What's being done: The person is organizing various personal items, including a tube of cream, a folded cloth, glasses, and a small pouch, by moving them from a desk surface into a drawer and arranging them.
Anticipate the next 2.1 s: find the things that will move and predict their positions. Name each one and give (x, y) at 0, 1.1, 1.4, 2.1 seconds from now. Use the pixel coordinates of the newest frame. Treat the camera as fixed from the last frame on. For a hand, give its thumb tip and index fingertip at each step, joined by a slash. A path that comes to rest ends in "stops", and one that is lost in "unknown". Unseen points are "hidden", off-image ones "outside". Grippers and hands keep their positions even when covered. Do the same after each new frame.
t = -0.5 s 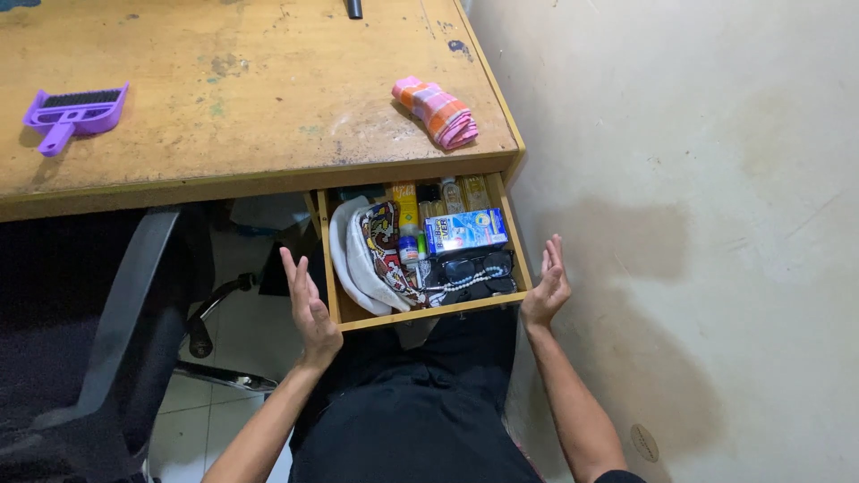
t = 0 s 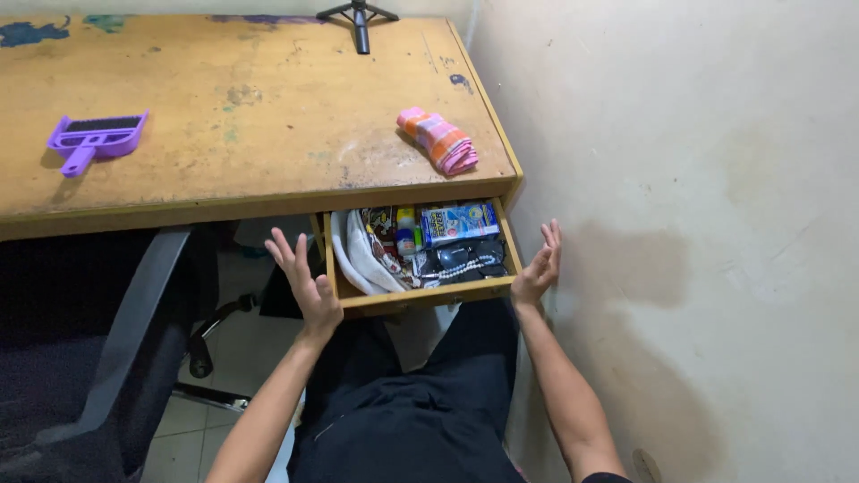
wooden desk drawer: (420, 266) (421, 223) stops
left hand: (324, 279)/(301, 231) (374, 206)/(353, 176) (371, 198)/(351, 182) (375, 223)/(356, 179)
right hand: (551, 248)/(544, 223) (531, 182)/(528, 160) (522, 177)/(527, 163) (502, 191)/(533, 171)

